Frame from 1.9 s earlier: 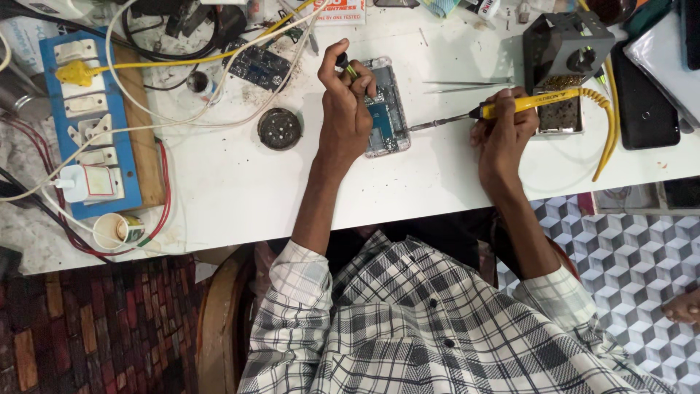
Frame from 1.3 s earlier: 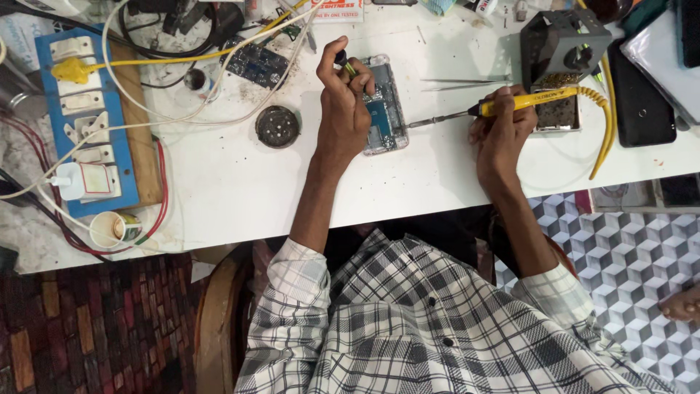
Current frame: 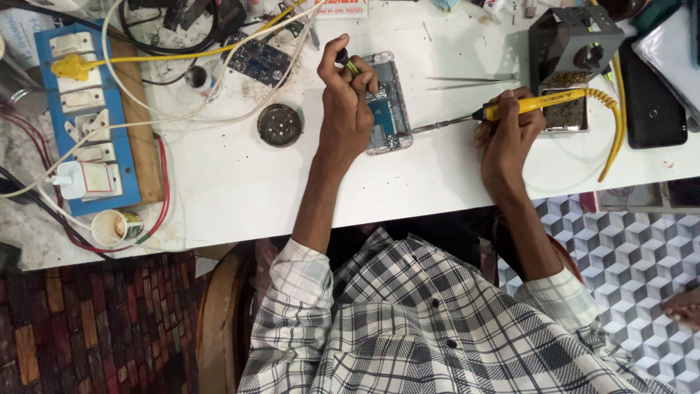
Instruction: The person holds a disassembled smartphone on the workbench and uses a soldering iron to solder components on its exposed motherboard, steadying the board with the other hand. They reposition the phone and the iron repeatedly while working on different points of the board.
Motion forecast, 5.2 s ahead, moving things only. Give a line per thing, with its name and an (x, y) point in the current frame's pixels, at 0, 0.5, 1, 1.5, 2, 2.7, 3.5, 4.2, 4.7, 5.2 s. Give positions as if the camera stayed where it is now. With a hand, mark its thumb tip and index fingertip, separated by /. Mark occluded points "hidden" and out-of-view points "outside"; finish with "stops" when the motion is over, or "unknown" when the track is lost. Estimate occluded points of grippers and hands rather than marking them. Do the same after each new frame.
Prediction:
left hand: (358, 71)/(345, 39) (362, 74)/(344, 39) (361, 74)/(347, 40) (359, 75)/(345, 42) (362, 71)/(344, 39) (357, 74)/(342, 40) (355, 82)/(342, 46) (355, 89)/(340, 47) (356, 82)/(341, 46) (356, 84)/(345, 49)
right hand: (512, 89)/(500, 108) (512, 91)/(502, 110) (512, 86)/(498, 103) (507, 90)/(497, 110) (510, 83)/(492, 100) (506, 85)/(492, 107) (500, 87)/(480, 106) (507, 95)/(496, 116) (513, 93)/(500, 109) (517, 85)/(496, 97)

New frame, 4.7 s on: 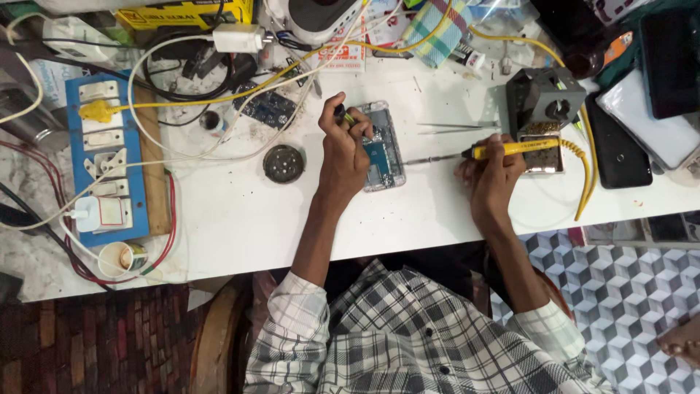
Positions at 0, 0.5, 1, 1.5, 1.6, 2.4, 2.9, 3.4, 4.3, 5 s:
yellow soldering iron: (493, 150) (492, 142) (482, 139) (484, 134) (483, 135) (481, 135) (481, 133) (481, 136) stops
right hand: (498, 135)/(486, 149) (501, 129)/(482, 139) (488, 127)/(473, 138) (486, 118)/(471, 134) (484, 120)/(470, 134) (482, 118)/(466, 136) (482, 117)/(467, 135) (484, 122)/(469, 136) (488, 131)/(477, 146) (488, 123)/(474, 141)

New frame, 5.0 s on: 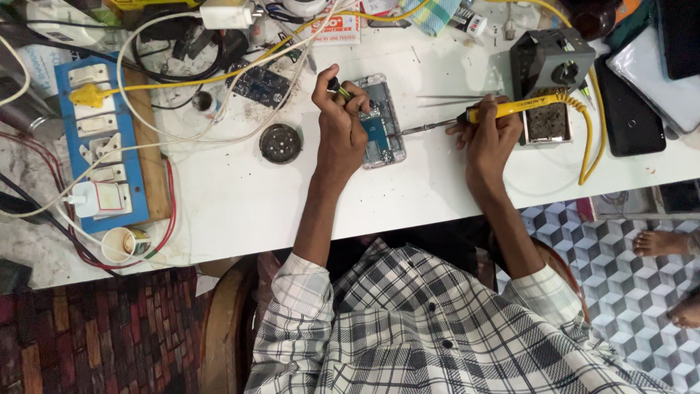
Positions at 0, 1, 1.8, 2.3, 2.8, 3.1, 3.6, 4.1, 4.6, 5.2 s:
left hand: (349, 100)/(337, 66) (350, 101)/(338, 67) (351, 98)/(336, 67) (348, 112)/(336, 72) (349, 107)/(337, 72) (347, 106)/(333, 73) (349, 115)/(337, 71) (350, 108)/(336, 73) stops

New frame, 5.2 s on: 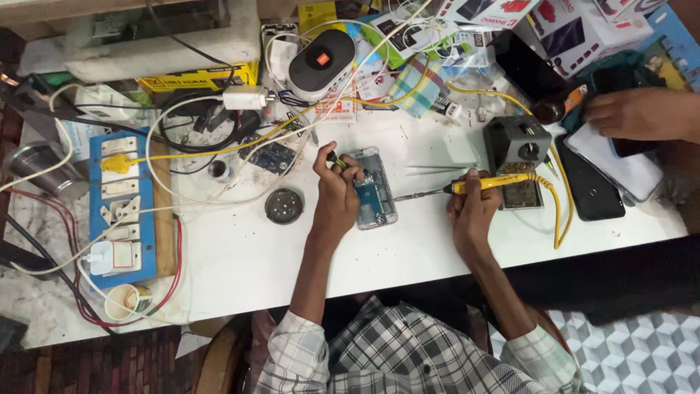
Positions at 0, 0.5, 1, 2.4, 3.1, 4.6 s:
small green and black screwdriver: (339, 161) (334, 158) (327, 151) stops
left hand: (346, 172)/(335, 144) (344, 165)/(331, 139) (341, 157)/(326, 133) (338, 161)/(325, 135) (340, 156)/(325, 135) (338, 155)/(323, 132)
right hand: (473, 172)/(463, 190) (479, 168)/(465, 184) (484, 166)/(471, 185) (468, 164)/(453, 181) (472, 169)/(461, 183) (471, 160)/(457, 175)

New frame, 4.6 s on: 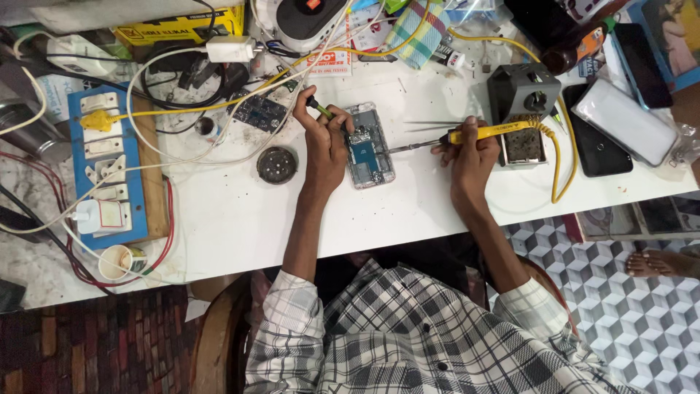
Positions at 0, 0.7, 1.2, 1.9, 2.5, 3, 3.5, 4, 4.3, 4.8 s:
small green and black screwdriver: (323, 111) (323, 110) (323, 112) (333, 122) (332, 123) (331, 121) (332, 120) (327, 111) (327, 113) (325, 116)
left hand: (334, 114)/(318, 89) (335, 114)/(317, 89) (335, 115)/(317, 90) (341, 130)/(326, 102) (343, 129)/(325, 102) (341, 128)/(325, 105) (341, 127)/(328, 101) (339, 118)/(325, 92) (342, 119)/(324, 94) (335, 119)/(320, 94)
right hand: (473, 119)/(458, 135) (478, 121)/(465, 138) (479, 123)/(467, 140) (481, 127)/(467, 143) (482, 128)/(472, 141) (483, 131)/(470, 145) (480, 127)/(464, 143) (484, 118)/(466, 132) (480, 115)/(467, 128) (476, 119)/(460, 132)

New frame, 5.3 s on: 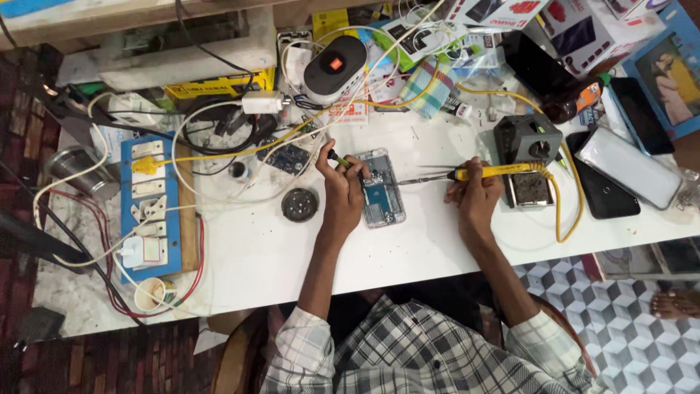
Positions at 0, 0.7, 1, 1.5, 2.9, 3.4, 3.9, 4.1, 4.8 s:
right hand: (476, 160)/(461, 172) (476, 160)/(463, 174) (480, 163)/(469, 177) (481, 161)/(468, 174) (481, 161)/(470, 178) (480, 166)/(470, 183) (484, 164)/(472, 180) stops

